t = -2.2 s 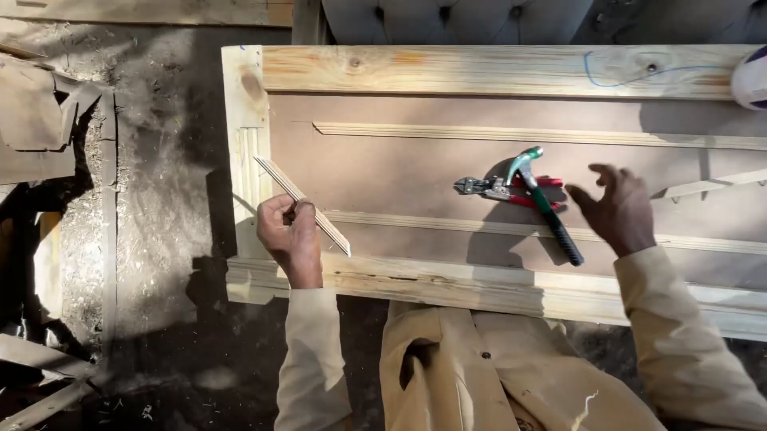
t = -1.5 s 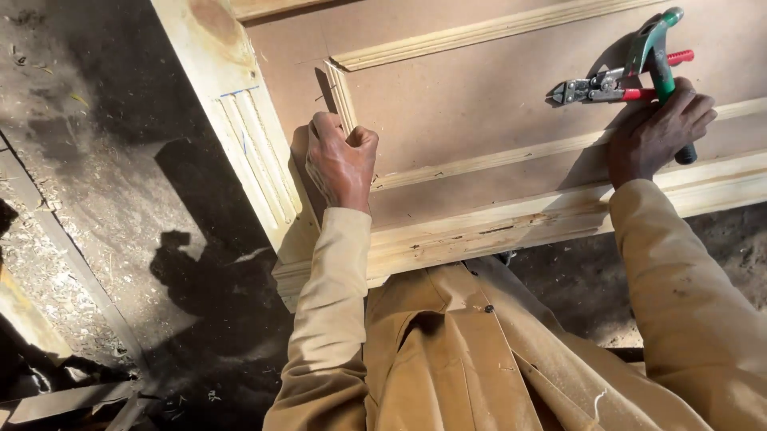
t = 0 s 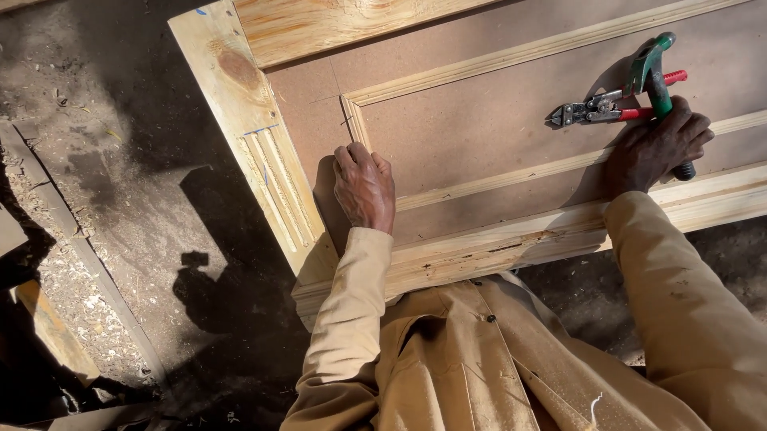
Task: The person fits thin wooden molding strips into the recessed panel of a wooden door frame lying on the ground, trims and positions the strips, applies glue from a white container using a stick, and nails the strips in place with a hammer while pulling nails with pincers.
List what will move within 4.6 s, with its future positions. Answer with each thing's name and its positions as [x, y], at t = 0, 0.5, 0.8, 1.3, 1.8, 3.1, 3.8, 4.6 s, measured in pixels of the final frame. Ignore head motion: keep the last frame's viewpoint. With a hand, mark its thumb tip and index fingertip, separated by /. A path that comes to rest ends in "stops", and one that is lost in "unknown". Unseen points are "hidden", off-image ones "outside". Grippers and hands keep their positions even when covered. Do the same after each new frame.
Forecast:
short mitered wooden molding strip: [361, 146] [363, 157] [363, 157] [361, 160] [362, 165] [364, 157] [363, 157] [371, 161]
green claw hammer with black grip: [662, 104] [684, 114] [553, 120] [337, 122] [312, 139] [367, 158] [370, 183] [411, 255]
left hand: [362, 160]/[361, 160] [363, 181]/[346, 148] [377, 192]/[357, 145] [378, 190]/[354, 148] [375, 195]/[354, 149] [371, 193]/[362, 146] [349, 195]/[360, 144] [376, 181]/[362, 143]
right hand: [651, 132]/[668, 105] [681, 147]/[687, 124] [546, 142]/[549, 156] [374, 121]/[334, 101] [343, 126]/[317, 112] [399, 174]/[378, 145] [400, 191]/[382, 160] [440, 262]/[426, 241]

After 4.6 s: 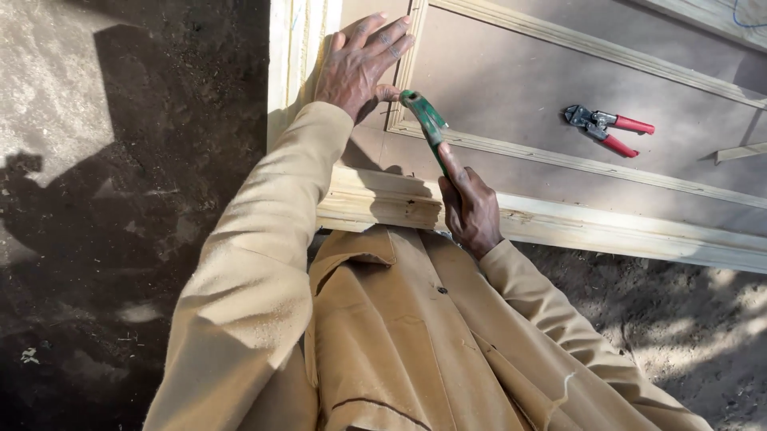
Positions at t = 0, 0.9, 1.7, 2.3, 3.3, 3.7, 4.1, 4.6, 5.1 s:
green claw hammer with black grip: [440, 150] [465, 144] [654, 152] [650, 163] stops
red-handled cutting pincers: [605, 127] [605, 127] [605, 127] [610, 135] [461, 191] [460, 190] [459, 188] [408, 190] [415, 185]
left hand: [395, 92]/[411, 36] [387, 72]/[407, 39] [401, 87]/[394, 55] [411, 118]/[408, 105] [460, 170]/[456, 176] [452, 165]/[447, 172] [448, 154]/[432, 176] [416, 162]/[403, 173] [424, 162]/[415, 172]
right hand: [444, 182]/[447, 151] [463, 173]/[473, 137] [627, 184]/[665, 160] [593, 160]/[614, 142] [460, 202]/[454, 215] [468, 191]/[447, 209] [474, 180]/[444, 211] [404, 195]/[408, 222] [411, 189]/[406, 218]

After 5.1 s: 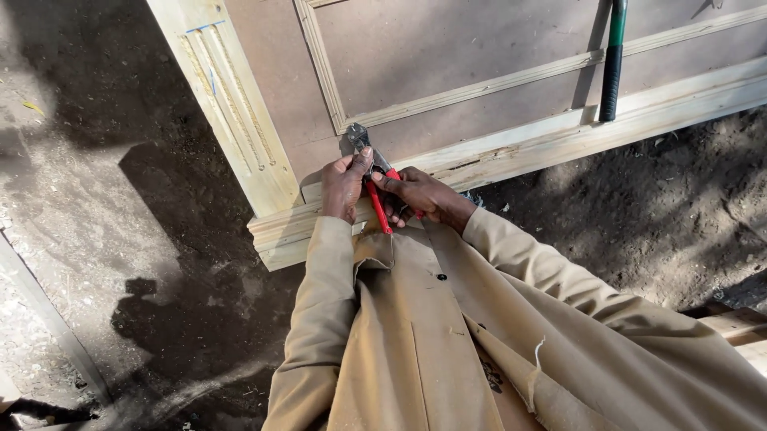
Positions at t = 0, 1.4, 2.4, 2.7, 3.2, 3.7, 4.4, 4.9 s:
red-handled cutting pincers: [376, 172] [361, 160] [358, 161] [362, 157] [358, 156] [363, 97] [326, 59] [339, 57]
left hand: [377, 147]/[376, 159] [222, 147]/[245, 168] stops
right hand: [372, 178]/[382, 204] [351, 179]/[367, 197] [351, 173]/[366, 195] [353, 165]/[356, 193] [343, 152]/[356, 190] [349, 118]/[361, 137] [325, 62]/[318, 97] [340, 53]/[338, 89]

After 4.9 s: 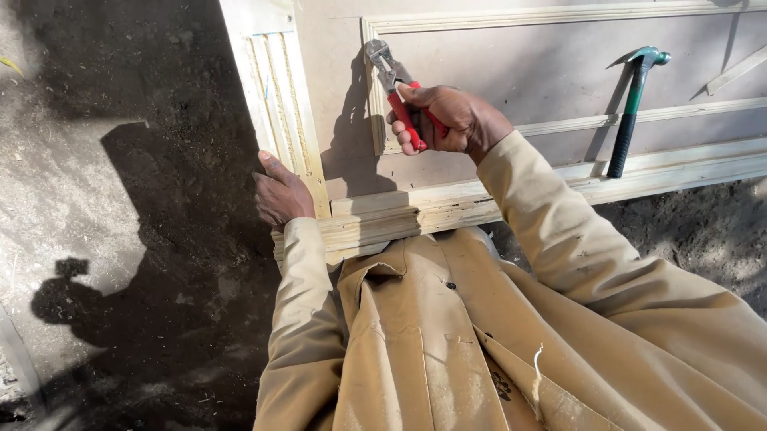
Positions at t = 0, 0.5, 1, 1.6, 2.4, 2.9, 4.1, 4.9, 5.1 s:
red-handled cutting pincers: [399, 89] [400, 88] [407, 87] [412, 83] [408, 91] [412, 84] [529, 184] [509, 167] [519, 174]
left hand: [265, 154]/[272, 177] [263, 155]/[271, 176] [263, 157]/[276, 178] [265, 156]/[275, 175] [268, 158]/[276, 178] [265, 158]/[275, 178] [277, 158]/[278, 174] stops
right hand: [401, 86]/[392, 118] [399, 89]/[391, 122] [406, 89]/[400, 127] [412, 83]/[409, 120] [407, 97]/[407, 119] [413, 84]/[406, 120] [525, 189]/[513, 205] [512, 166]/[479, 170] [519, 173]/[489, 183]

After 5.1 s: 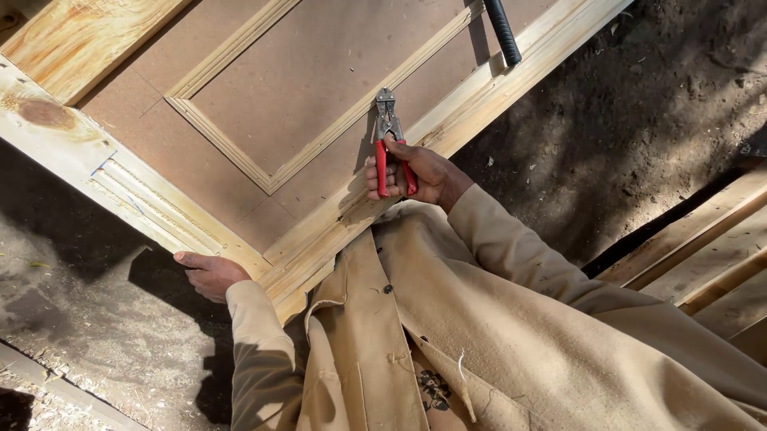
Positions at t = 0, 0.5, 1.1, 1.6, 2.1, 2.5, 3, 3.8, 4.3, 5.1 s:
red-handled cutting pincers: [389, 136] [394, 138] [448, 88] [466, 64] [457, 62] [464, 58] [479, 65] outside outside outside
left hand: [179, 259]/[199, 260] [177, 262]/[195, 259] [179, 262]/[196, 263] [175, 262]/[193, 264] [177, 261]/[193, 263] [176, 262]/[195, 263] [183, 262]/[191, 267] [466, 99]/[446, 100] [455, 104]/[443, 102] [451, 106]/[438, 104]
right hand: [389, 137]/[368, 162] [396, 127]/[380, 164] [443, 87]/[439, 105] [463, 66]/[458, 86] [450, 64]/[443, 90] [465, 56]/[436, 74] [483, 50]/[464, 85] outside outside outside

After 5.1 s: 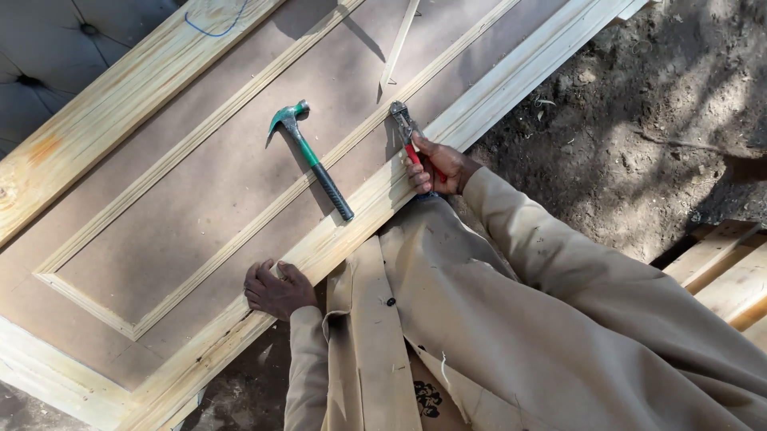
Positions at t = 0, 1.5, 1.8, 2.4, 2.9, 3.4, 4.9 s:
red-handled cutting pincers: [412, 142] [497, 54] [504, 47] [509, 47] [515, 38] [578, 3] outside
short mitered wooden molding strip: [401, 36] [402, 4] stops
left hand: [282, 264]/[271, 262] [369, 67]/[359, 52] [373, 61]/[367, 53] [364, 102]/[358, 89] [360, 172]/[338, 160] [364, 171]/[344, 155] [367, 163]/[351, 150]
right hand: [413, 129]/[407, 161] [490, 59]/[484, 82] [499, 47]/[483, 73] [507, 34]/[491, 69] [498, 49]/[505, 66] [566, 9]/[564, 32] outside

